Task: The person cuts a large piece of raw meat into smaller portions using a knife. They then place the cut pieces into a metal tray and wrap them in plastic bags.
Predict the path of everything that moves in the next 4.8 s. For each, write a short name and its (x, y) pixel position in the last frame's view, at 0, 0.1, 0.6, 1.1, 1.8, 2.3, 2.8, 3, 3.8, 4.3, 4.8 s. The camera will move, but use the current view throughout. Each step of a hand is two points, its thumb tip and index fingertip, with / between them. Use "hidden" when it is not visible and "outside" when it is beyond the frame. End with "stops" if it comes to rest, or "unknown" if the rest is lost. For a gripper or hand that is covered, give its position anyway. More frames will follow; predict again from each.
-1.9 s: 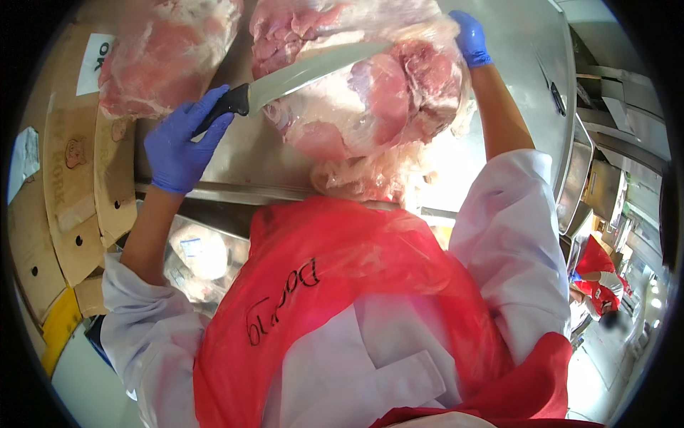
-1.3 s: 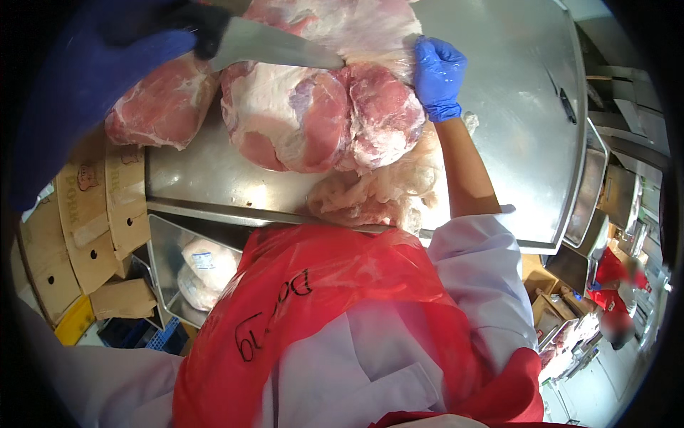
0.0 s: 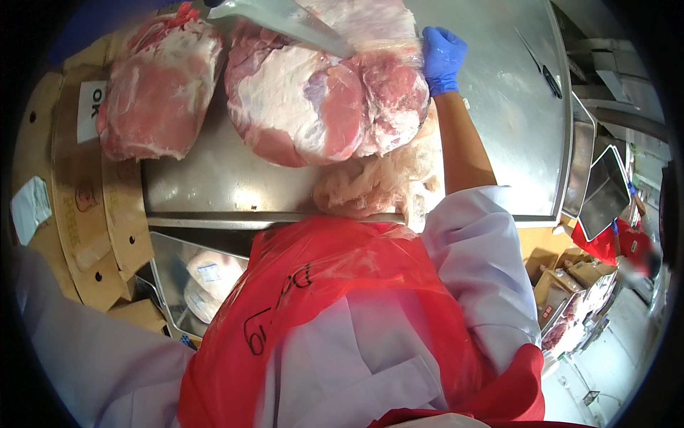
large black-handled knife: (262, 13) (253, 19) (238, 76) (266, 96) (217, 115) (231, 115) (212, 107) (223, 92) (305, 20) (323, 98) (314, 215)
large piece of raw meat: (326, 77) (326, 77) (326, 77) (326, 77) (326, 77) (326, 77) (362, 125) (361, 127) (316, 104) (314, 126) (311, 132)
crumpled clear plastic bag: (390, 177) (388, 179) (378, 183) (376, 179) (365, 214) (422, 161) (406, 172) (406, 183) (399, 158) (412, 176) (416, 181)
left hand: (160, 21)/outside (159, 21)/outside (168, 102)/(171, 73) (212, 130)/(204, 114) (174, 168)/(166, 162) (136, 188)/(133, 172) (58, 184)/(95, 101) (58, 177)/(83, 87) (165, 112)/(206, 36) (222, 234)/(229, 155) (252, 295)/(252, 238)
right hand: (426, 30)/(425, 44) (414, 25)/(416, 40) (429, 42)/(430, 42) (454, 41)/(458, 53) (411, 117)/(418, 141) (445, 63)/(450, 73) (419, 38)/(418, 54) (410, 32)/(407, 46) (332, 6)/(334, 4) (292, 19)/(292, 22) (289, 28)/(282, 26)

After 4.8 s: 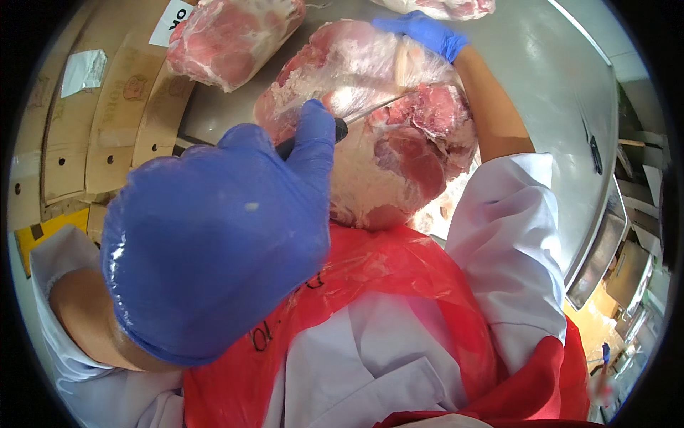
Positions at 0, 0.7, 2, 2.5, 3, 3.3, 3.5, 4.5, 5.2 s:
large black-handled knife: (353, 120) (339, 68) (308, 106) (291, 81) (337, 82) (318, 59) (298, 62) (279, 95) (296, 59)
crumpled clear plastic bag: (444, 203) (432, 206) (429, 216) (410, 216) (411, 212) (420, 197) (421, 196) (393, 203) (415, 201)
left hand: (266, 167)/(298, 113) (258, 54)/(293, 23) (225, 122)/(256, 84) (193, 73)/(215, 39) (210, 61)/(222, 12) (218, 55)/(238, 1) (225, 82)/(231, 28) (227, 127)/(220, 100) (239, 70)/(239, 48)
right hand: (383, 28)/(378, 25) (461, 140)/(463, 145) (475, 176)/(482, 166) (486, 149)/(481, 138) (463, 138)/(455, 136) (432, 118)/(425, 124) (424, 114)/(418, 122) (483, 132)/(479, 122) (465, 139)/(455, 139)

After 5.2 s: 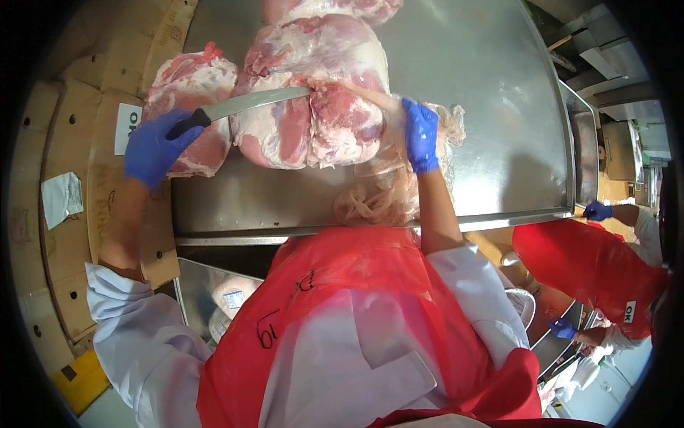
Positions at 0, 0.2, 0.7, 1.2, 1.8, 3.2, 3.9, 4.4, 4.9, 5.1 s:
large black-handled knife: (237, 105) (237, 98) (249, 91) (248, 88) (205, 56) (296, 65) (295, 112) (261, 142) (240, 155) (236, 157)
large piece of raw meat: (312, 92) (312, 92) (312, 92) (312, 92) (312, 92) (326, 110) (304, 110) (301, 120) (306, 131) (312, 129)
crumpled clear plastic bag: (393, 177) (405, 172) (433, 153) (419, 161) (406, 161) (393, 160) stops
left hand: (195, 132)/(188, 115) (194, 123)/(187, 103) (207, 103)/(204, 84) (213, 97)/(207, 82) (144, 95)/(150, 75) (220, 49)/(256, 17) (233, 148)/(261, 91) (218, 187)/(220, 144) (205, 197)/(201, 163) (202, 197)/(196, 164)
right hand: (405, 103)/(398, 109) (392, 131)/(390, 143) (378, 177)/(422, 113) (388, 169)/(388, 179) (438, 77)/(422, 89) (348, 57)/(338, 33) (324, 53)/(320, 28) (325, 51)/(326, 21) (333, 47)/(327, 22) (332, 44)/(325, 21)

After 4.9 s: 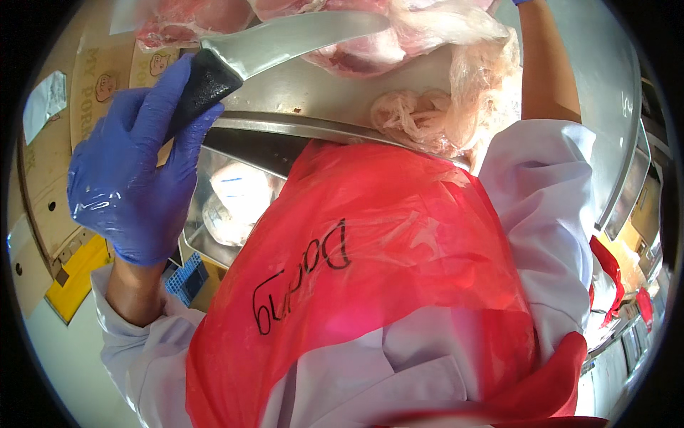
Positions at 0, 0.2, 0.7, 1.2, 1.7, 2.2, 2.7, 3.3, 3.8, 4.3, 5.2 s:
large black-handled knife: (262, 48) (254, 48) (342, 47) (226, 46) outside outside outside (248, 8) (281, 26) outside hidden
large piece of raw meat: (363, 24) (373, 23) (383, 17) outside stops
crumpled clear plastic bag: (462, 98) (462, 98) (462, 98) (462, 98) (449, 111) (436, 100) (469, 85) (445, 106) (440, 111) (456, 98) (448, 105)
left hand: (194, 116)/(187, 64) (193, 109)/(183, 63) (272, 89)/(266, 47) (164, 111)/(154, 84) (109, 52)/(114, 17) unknown
right hand: outside outside outside outside (431, 1)/outside outside outside/(426, 12) outside/(465, 10) outside/(485, 11) outside outside/(462, 19)

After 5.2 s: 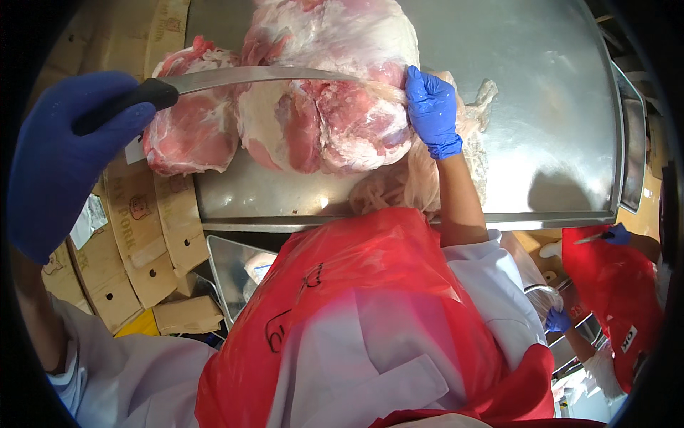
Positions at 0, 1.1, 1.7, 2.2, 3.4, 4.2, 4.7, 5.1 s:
large black-handled knife: (208, 79) (294, 101) (260, 148) (291, 159) (207, 106) (272, 132) (292, 142) (282, 116)
crumpled clear plastic bag: (427, 166) (448, 141) (439, 144) (440, 151) (443, 147) (442, 153) (419, 174) (414, 172)
left hand: (126, 117)/(117, 89) (236, 133)/(223, 87) (223, 198)/(202, 171) (264, 211)/(242, 189) (155, 164)/(167, 105) (232, 205)/(225, 165) (268, 199)/(257, 166) (253, 160)/(247, 131)
right hand: (407, 71)/(407, 94) (392, 99)/(389, 120) (396, 91)/(393, 114) (416, 84)/(411, 104) (404, 93)/(402, 115) (432, 80)/(426, 104) (445, 82)/(432, 105) (448, 78)/(440, 101)

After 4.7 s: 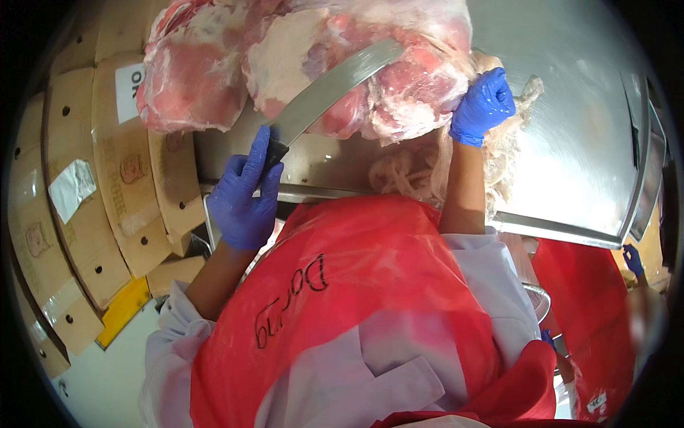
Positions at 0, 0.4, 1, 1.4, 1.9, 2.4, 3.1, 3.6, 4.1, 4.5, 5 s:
large black-handled knife: (310, 105) (298, 72) (278, 67) (280, 80) (275, 95) (295, 155) (332, 137) (322, 138) (319, 153) stops
crumpled clear plastic bag: (449, 160) (446, 160) (508, 158) (471, 158) (466, 153) (501, 195) (516, 373) (523, 330) hidden hidden hidden
left hand: (272, 169)/(263, 130) (259, 121)/(255, 87) (226, 118)/(219, 82) (229, 137)/(218, 105) (250, 159)/(240, 137) (270, 186)/(266, 175) (296, 164)/(290, 146) (286, 170)/(275, 153) (304, 215)/(295, 203) (329, 207)/(324, 196) (328, 177)/(324, 164)
right hand: (498, 68)/(478, 88) (508, 66)/(492, 88) (647, 146)/(629, 152) (478, 160)/(519, 118) (469, 155)/(483, 133) (525, 226)/(547, 213) (520, 400)/(532, 405) (523, 342)/(535, 347) (494, 291)/(508, 285) (462, 190)/(487, 171) (433, 152)/(433, 141)

